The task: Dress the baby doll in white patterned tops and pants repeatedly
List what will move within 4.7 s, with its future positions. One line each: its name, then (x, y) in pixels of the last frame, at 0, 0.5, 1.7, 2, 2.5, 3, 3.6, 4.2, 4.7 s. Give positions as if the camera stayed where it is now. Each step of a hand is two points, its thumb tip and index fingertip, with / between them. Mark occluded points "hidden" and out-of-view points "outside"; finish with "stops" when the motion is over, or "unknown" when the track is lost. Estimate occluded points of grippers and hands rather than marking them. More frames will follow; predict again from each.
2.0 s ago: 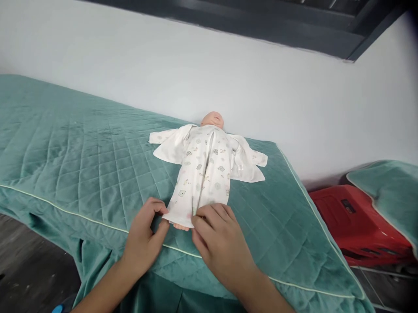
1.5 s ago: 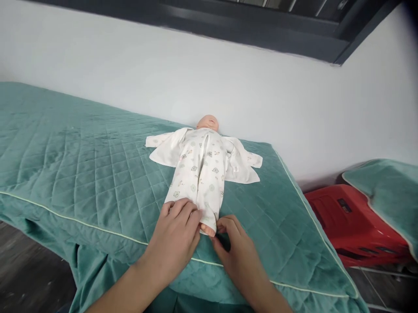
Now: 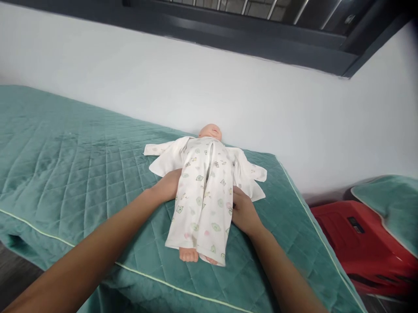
white patterned baby top: (240, 170) (240, 170) (239, 174) (237, 173) (213, 163) (212, 162) (213, 168) (209, 169) (209, 169)
left hand: (193, 183)/(194, 181) (177, 193)/(187, 196) (156, 167)/(151, 161) (156, 164)/(153, 163) (157, 162)/(156, 163) (186, 154)/(189, 157) (211, 143)/(219, 141) (213, 138)/(211, 142) (212, 137)/(212, 138)
right hand: (222, 200)/(213, 196) (227, 209)/(221, 215) (258, 194)/(258, 193) (255, 190)/(258, 196) (219, 192)/(219, 191) (227, 148)/(227, 150) (218, 142)/(219, 146) (216, 138)/(213, 141) (217, 138)/(213, 137)

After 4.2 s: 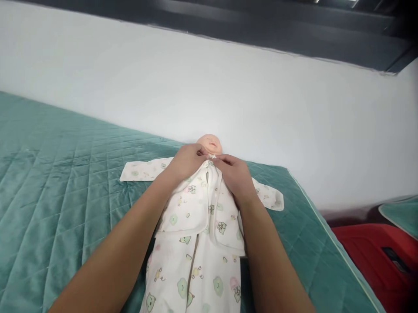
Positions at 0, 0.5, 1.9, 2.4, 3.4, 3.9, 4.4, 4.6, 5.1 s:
white patterned baby top: (206, 200) (205, 200) (204, 200) (201, 204) (199, 204) (197, 205) (198, 205) (199, 206) (201, 208)
left hand: (211, 157)/(208, 161) (209, 155)/(209, 157) (204, 156)/(209, 155) (205, 170)/(208, 174) (209, 177)/(204, 178) (207, 178)/(205, 175) (203, 180)/(201, 178) (204, 188)/(201, 190) (205, 200)/(199, 200)
right hand: (215, 158)/(211, 161) (216, 157)/(211, 155) (215, 163)/(211, 157) (206, 181)/(213, 176) (206, 182)/(207, 175) (207, 186)/(205, 175) (211, 195)/(216, 195) (216, 198)/(227, 211) (209, 187)/(222, 207)

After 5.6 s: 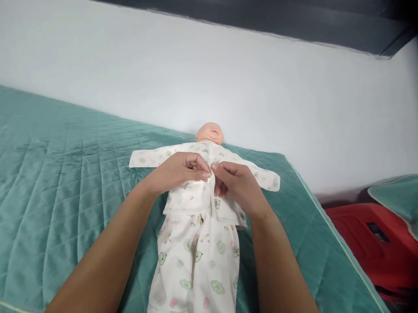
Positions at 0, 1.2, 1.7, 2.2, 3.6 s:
white patterned baby pants: (197, 256) (197, 256) (197, 256) (197, 256) (195, 237)
left hand: (212, 175)/(208, 175) (207, 177)/(208, 173) (203, 178)/(203, 172) (179, 154)/(184, 149) (163, 221)/(172, 215)
right hand: (213, 163)/(218, 185) (209, 175)/(213, 174) (210, 175)/(211, 174) (228, 162)/(228, 161) outside/(198, 277)

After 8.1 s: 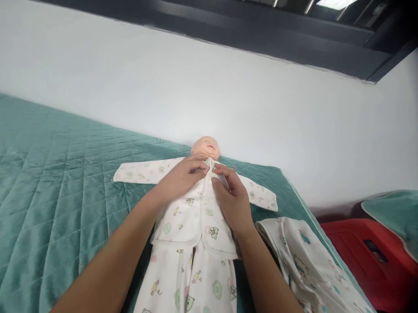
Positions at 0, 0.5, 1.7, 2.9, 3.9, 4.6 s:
white patterned baby top: (200, 205) (201, 203) (202, 205) (201, 206) (160, 184) (161, 198)
left hand: (209, 169)/(212, 175) (209, 176)/(211, 177) (203, 203)/(207, 199) (204, 202)/(205, 198) (151, 162)/(152, 164) (176, 164)/(178, 157)
right hand: (216, 177)/(215, 172) (210, 175)/(215, 171) (211, 199)/(218, 178) (207, 196)/(218, 176) (228, 186)/(228, 181) (239, 176)/(231, 170)

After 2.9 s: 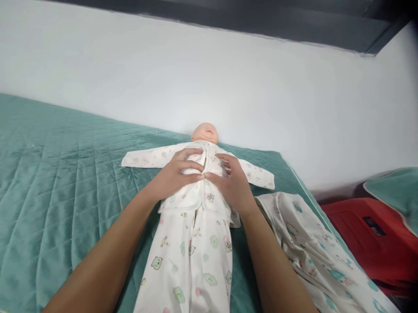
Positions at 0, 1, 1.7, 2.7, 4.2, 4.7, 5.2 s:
baby doll: (201, 174) (201, 174) (201, 174) (207, 174) (201, 180) (195, 178) (186, 174)
white patterned baby top: (201, 183) (164, 165) (165, 181) (166, 174) (240, 188) (236, 187) (231, 182)
left hand: (203, 176)/(205, 174) (154, 144)/(156, 148) (178, 149)/(179, 143) (153, 150)/(162, 145) (234, 168)/(234, 168) (231, 169)/(232, 165) (219, 157)/(221, 153)
right hand: (206, 172)/(216, 156) (226, 165)/(227, 162) (237, 158)/(230, 154) (179, 149)/(175, 146) (246, 163)/(244, 161) (251, 163)/(247, 163) (253, 164)/(251, 159)

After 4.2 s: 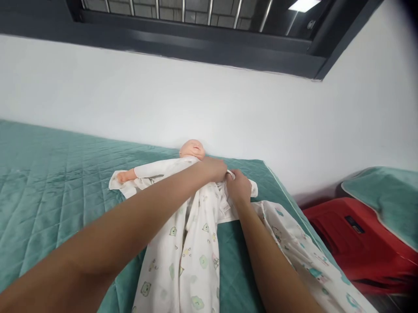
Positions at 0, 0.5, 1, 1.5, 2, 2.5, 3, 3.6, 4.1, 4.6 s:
baby doll: (188, 193) (183, 192) (173, 189) (171, 188) stops
white patterned baby top: (226, 198) (222, 197) (217, 192) (221, 196) (212, 198) stops
white patterned baby pants: (185, 248) (185, 248) (185, 248) (185, 248) (167, 243) (165, 255) (168, 275) (167, 246) (162, 260) (163, 270)
left hand: (217, 179)/(219, 179) (216, 180)/(218, 176) (204, 170)/(206, 166) unknown
right hand: (229, 173)/(229, 172) (234, 173)/(231, 173) (236, 174)/(234, 169) (238, 169)/(233, 168) (181, 178)/(187, 163) (174, 190)/(183, 191) (194, 227)/(198, 222) (193, 207)/(197, 211) (175, 269)/(189, 235) outside/(170, 283)

